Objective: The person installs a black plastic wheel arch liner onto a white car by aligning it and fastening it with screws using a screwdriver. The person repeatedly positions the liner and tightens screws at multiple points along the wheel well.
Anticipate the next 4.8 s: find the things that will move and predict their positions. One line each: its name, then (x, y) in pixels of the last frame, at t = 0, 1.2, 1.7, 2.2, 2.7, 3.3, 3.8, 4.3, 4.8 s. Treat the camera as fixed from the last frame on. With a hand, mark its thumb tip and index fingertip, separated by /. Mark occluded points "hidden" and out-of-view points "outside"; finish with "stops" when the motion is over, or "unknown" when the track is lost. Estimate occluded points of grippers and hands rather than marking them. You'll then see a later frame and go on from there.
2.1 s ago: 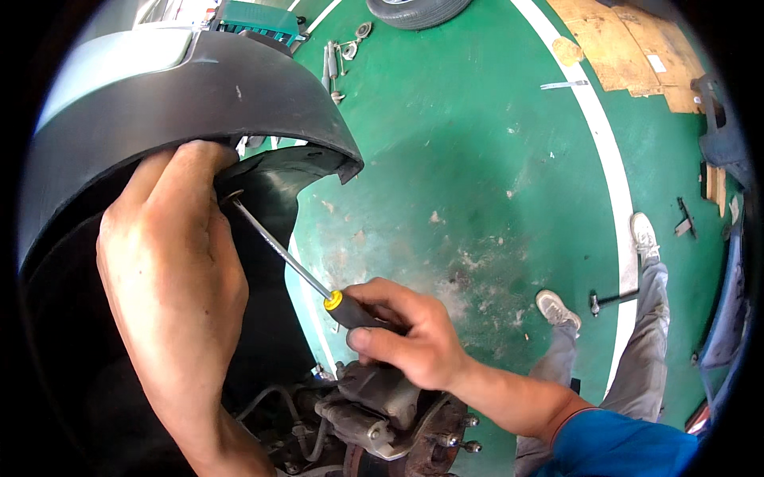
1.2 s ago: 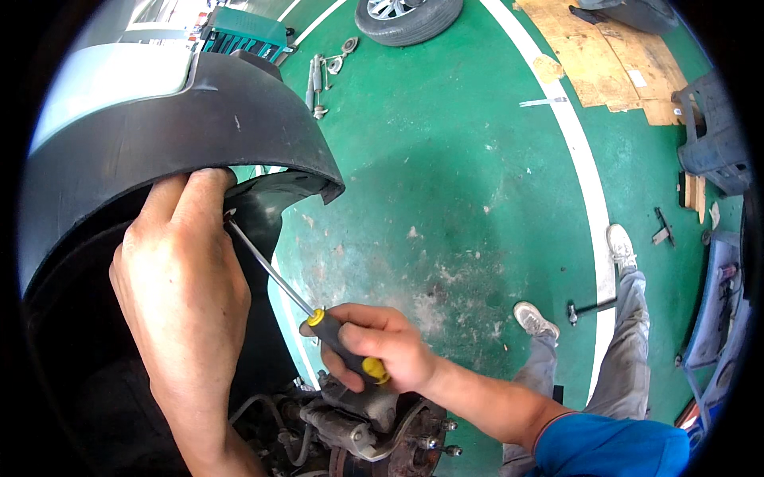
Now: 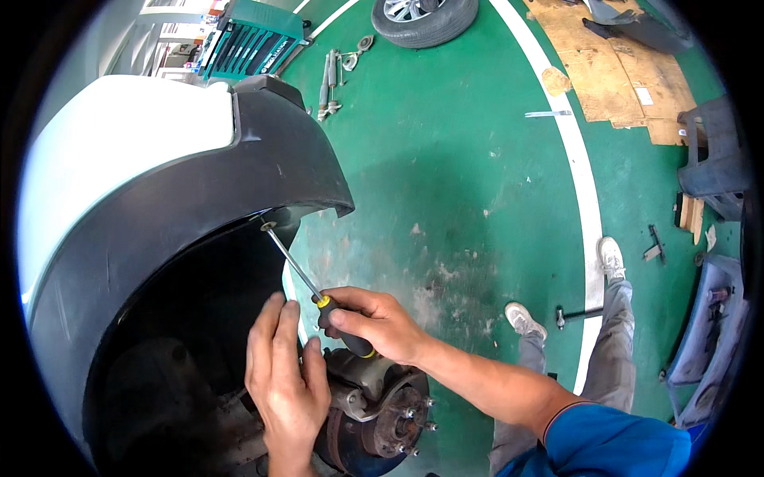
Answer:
black and yellow screwdriver: (323, 302) (290, 327) (283, 325) (281, 333) (283, 331) (281, 328) (279, 328) (276, 324) (304, 341)
black plastic wheel arch liner: (215, 292) (215, 292) (225, 286) (226, 288) (223, 289) (226, 284) (226, 271) (222, 284) (233, 293)
screw with wide washer head: (267, 225) (268, 240) (272, 242) (268, 262) (276, 248) (271, 250) (266, 245) (258, 253) (261, 258)
left hand: (305, 343)/(289, 304) (311, 361)/(310, 345) (297, 350)/(297, 341) (293, 354)/(293, 344) (282, 359)/(303, 342) (267, 348)/(292, 330) (266, 347)/(286, 324) (264, 340)/(289, 329) (296, 360)/(325, 344)
right hand: (334, 317)/(318, 297) (304, 276)/(293, 206) (306, 253)/(292, 210) (317, 260)/(296, 221) (308, 269)/(293, 209) (284, 274)/(289, 202) (272, 254)/(275, 192) (278, 256)/(270, 207) (282, 255)/(268, 212)

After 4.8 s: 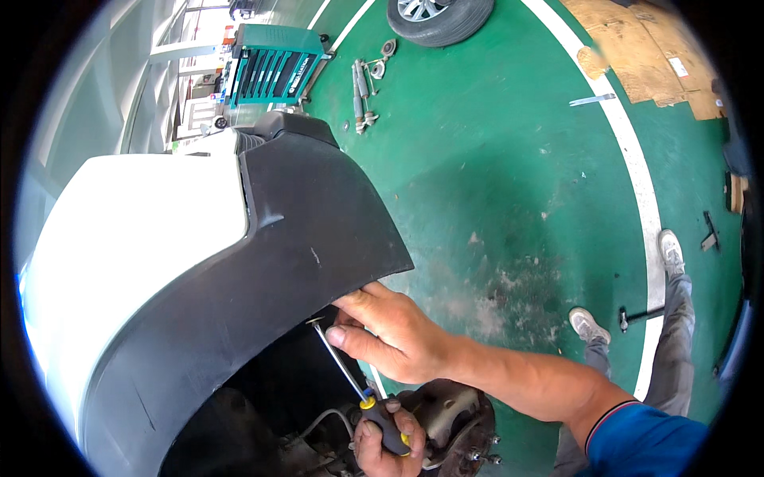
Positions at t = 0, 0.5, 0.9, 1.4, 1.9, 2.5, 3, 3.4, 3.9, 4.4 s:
left hand: (360, 424)/(389, 401) (365, 425)/(400, 399) (359, 420)/(390, 397) (361, 426)/(396, 403) (374, 430)/(409, 405) (357, 422)/(390, 398) (346, 417)/(389, 396) (353, 414)/(393, 397) (367, 424)/(384, 388) (383, 415)/(370, 395)
right hand: (336, 337)/(313, 290) (344, 327)/(318, 296) (336, 329)/(321, 304) (337, 329)/(326, 313) (341, 330)/(322, 315) (345, 324)/(329, 312) (341, 328)/(322, 310) (340, 316)/(322, 309) (343, 312)/(319, 304) (346, 308)/(320, 307)

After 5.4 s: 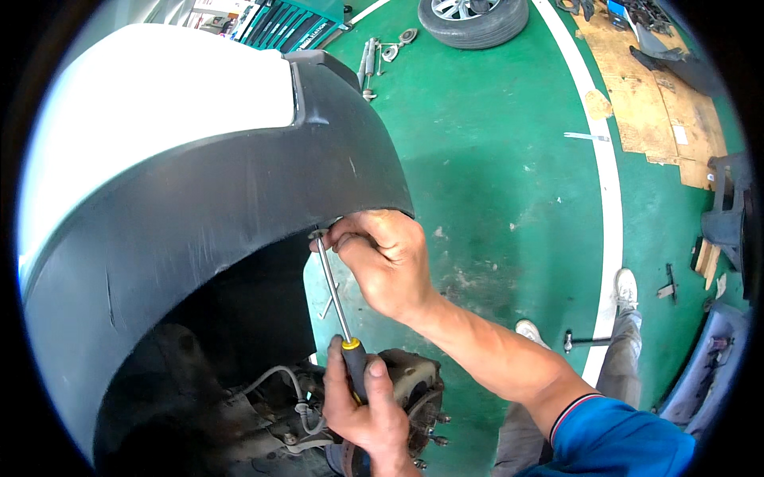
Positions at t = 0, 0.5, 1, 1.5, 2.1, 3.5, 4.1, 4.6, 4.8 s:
left hand: (366, 365)/(328, 340) (359, 367)/(342, 337) (316, 382)/(340, 336) (353, 387)/(319, 344) (363, 346)/(319, 328) (363, 353)/(327, 329) (325, 357)/(353, 333) (337, 356)/(353, 334) (340, 355)/(373, 336)
right hand: (347, 235)/(332, 241) (347, 237)/(327, 232) (349, 236)/(325, 195) (346, 238)/(321, 222) (344, 240)/(329, 243) (346, 239)/(326, 232) (345, 239)/(326, 231) (344, 241)/(325, 216) (343, 243)/(325, 222)

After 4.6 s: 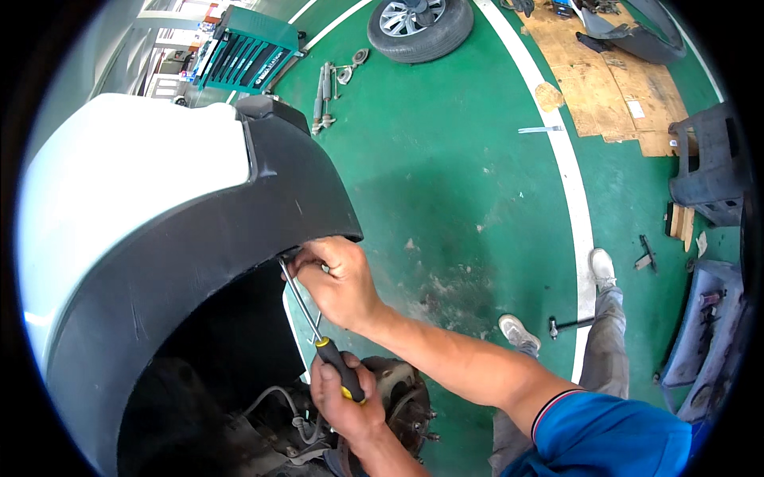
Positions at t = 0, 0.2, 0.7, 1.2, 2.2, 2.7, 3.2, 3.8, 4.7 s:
black and yellow screwdriver: (322, 342) (327, 342) (322, 341) (320, 333) (319, 329) (325, 330) (329, 330) (333, 326) (341, 320)
black plastic wheel arch liner: (233, 324) (232, 324) (230, 319) (230, 312) (222, 302) (217, 311) (213, 315) (217, 276) (217, 276)
screw with wide washer head: (281, 258) (281, 260) (279, 259) (279, 254) (275, 259) (271, 265) (268, 271) (272, 266) (276, 271)
left hand: (317, 364)/(329, 344) (319, 362)/(345, 342) (318, 361)/(341, 346) (322, 355)/(336, 338) (328, 352)/(335, 335) (324, 353)/(341, 332) (318, 353)/(346, 331) (323, 350)/(344, 322) (340, 333)/(359, 321)
right hand: (306, 264)/(288, 246) (306, 266)/(289, 250) (303, 268)/(280, 240) (309, 264)/(281, 228) (308, 261)/(292, 223) (314, 264)/(296, 216) (320, 266)/(307, 207) (427, 319)/(413, 284) (650, 286)/(646, 286)

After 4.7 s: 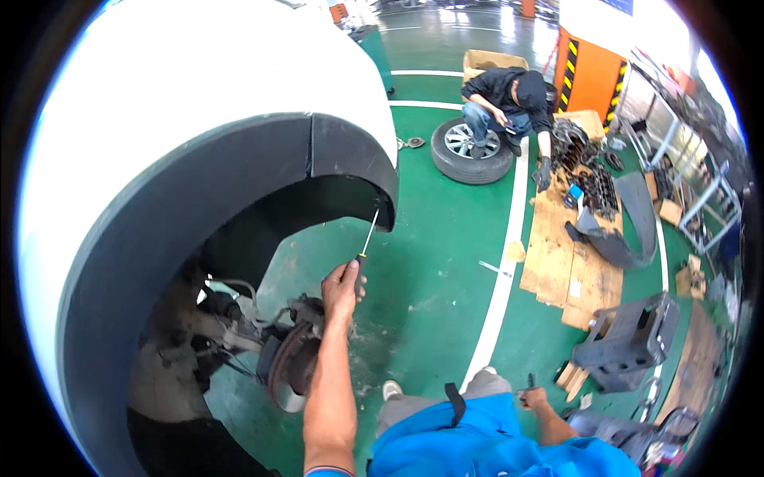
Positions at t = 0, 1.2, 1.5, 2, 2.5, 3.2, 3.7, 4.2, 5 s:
black and yellow screwdriver: (362, 255) (424, 363) (460, 327) (461, 318) (466, 309) (462, 316) (457, 317) (457, 321) (449, 308)
left hand: (359, 260)/(367, 264) (426, 365)/(431, 370) (462, 329)/(468, 333) (465, 321)/(468, 325) (470, 312)/(472, 315) (465, 319)/(471, 322) (462, 322)/(466, 322) (462, 326)/(466, 326) (455, 312)/(458, 313)
right hand: (528, 391)/(525, 391) (408, 196)/(411, 193) (405, 197)/(407, 192) stops

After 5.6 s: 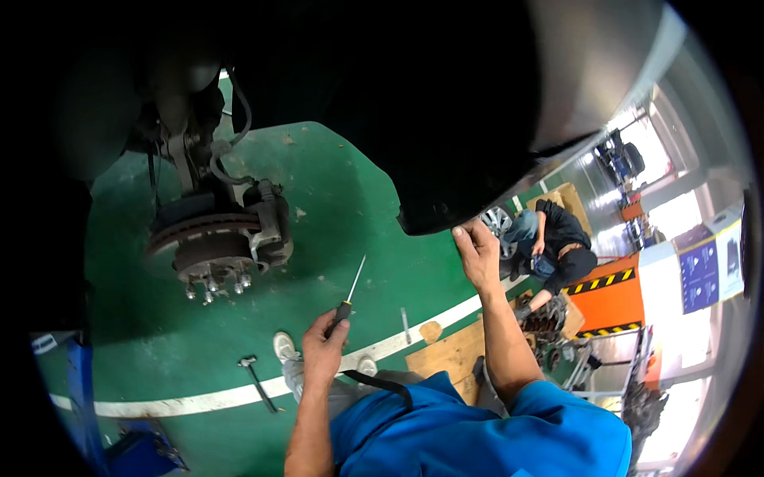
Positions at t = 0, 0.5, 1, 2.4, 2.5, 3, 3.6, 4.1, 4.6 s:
black and yellow screwdriver: (346, 304) (344, 284) (360, 308) (358, 300) (359, 301) (355, 291) (363, 251) (382, 238) (380, 237)
left hand: (344, 322)/(339, 311) (338, 305)/(334, 293) (358, 327)/(354, 316) (356, 316)/(352, 308) (358, 319)/(353, 310) (353, 318)/(341, 300) (350, 272)/(342, 252) (365, 254)/(366, 238) (366, 254)/(366, 239)
right hand: (456, 230)/(459, 232) (469, 227)/(469, 230) (487, 206)/(479, 217) (455, 223)/(463, 222) (455, 223)/(462, 222) (430, 252)/(429, 248) (393, 246)/(430, 228) (381, 269)/(407, 251) (394, 292)/(415, 274)

